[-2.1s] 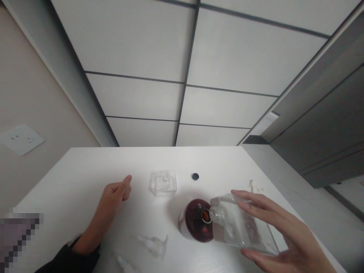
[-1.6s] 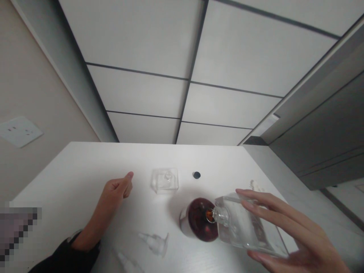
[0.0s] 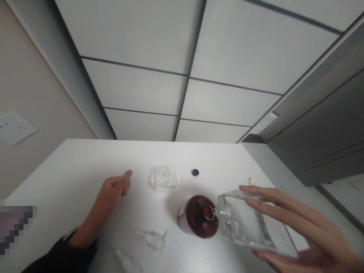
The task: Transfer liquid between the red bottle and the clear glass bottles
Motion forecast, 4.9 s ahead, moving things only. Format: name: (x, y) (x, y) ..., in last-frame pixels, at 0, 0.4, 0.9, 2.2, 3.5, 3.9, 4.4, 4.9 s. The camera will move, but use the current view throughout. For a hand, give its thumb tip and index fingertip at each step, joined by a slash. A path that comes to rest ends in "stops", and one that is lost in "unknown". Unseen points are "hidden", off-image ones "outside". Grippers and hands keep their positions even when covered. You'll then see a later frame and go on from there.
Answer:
right hand: (257, 234)/(246, 202) (259, 236)/(248, 204) (258, 233)/(246, 202) (261, 236)/(246, 200) (262, 238)/(245, 200) stops

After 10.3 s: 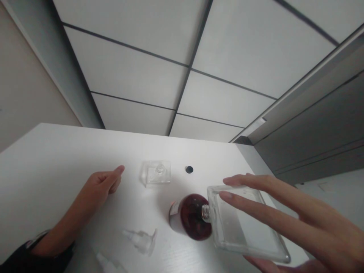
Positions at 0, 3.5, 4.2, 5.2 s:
clear square glass bottle: (245, 222) (239, 222) (234, 221) (229, 221)
right hand: (251, 236)/(226, 196) (241, 233)/(229, 210) (229, 243)/(211, 187) (219, 241)/(206, 204)

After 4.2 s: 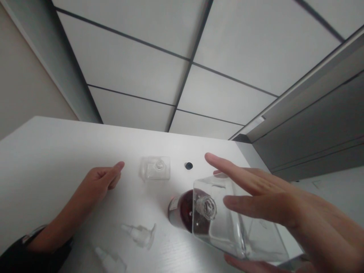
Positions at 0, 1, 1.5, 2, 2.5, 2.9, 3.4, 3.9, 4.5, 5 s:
clear square glass bottle: (236, 217) (230, 218) (228, 218) (241, 215) (243, 214) (245, 213) (242, 213) (239, 215) (230, 216) (228, 218)
right hand: (230, 238)/(214, 182) (219, 236)/(208, 200) (211, 237)/(199, 202) (232, 243)/(237, 205) unknown

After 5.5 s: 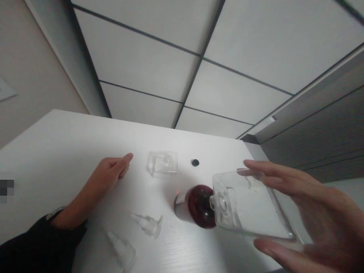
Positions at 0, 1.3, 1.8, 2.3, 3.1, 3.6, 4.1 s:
clear square glass bottle: (253, 208) (116, 181) (136, 162) (137, 162) stops
clear square glass bottle: (163, 163) (163, 163) (163, 163) (163, 165) (178, 200) stops
dark red bottle: (196, 206) (196, 206) (196, 206) (197, 206) (216, 224) stops
clear pump dispenser head: (148, 224) (148, 224) (148, 224) (148, 224) (147, 219) (147, 216) hidden
left hand: (132, 155)/(114, 173) (114, 194)/(113, 160) (135, 171)/(131, 146) (157, 173)/(165, 143) (166, 220)/(176, 182) (135, 240)/(157, 217) (165, 235)/(173, 192)

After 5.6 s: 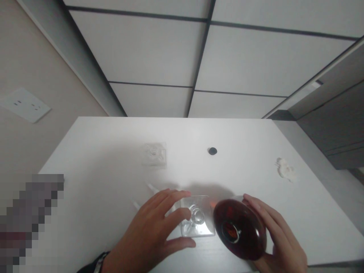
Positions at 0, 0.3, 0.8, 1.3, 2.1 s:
dark red bottle: (239, 228) (238, 228) (239, 224) (245, 221) (247, 220)
left hand: (193, 242)/(187, 219) (195, 243)/(189, 215) (191, 246)/(195, 209) (194, 246)/(188, 217) (197, 243)/(190, 216)
right hand: (240, 225)/(248, 201) (244, 223)/(249, 202) (244, 218)/(252, 204) (252, 218)/(254, 208) (255, 224)/(253, 214)

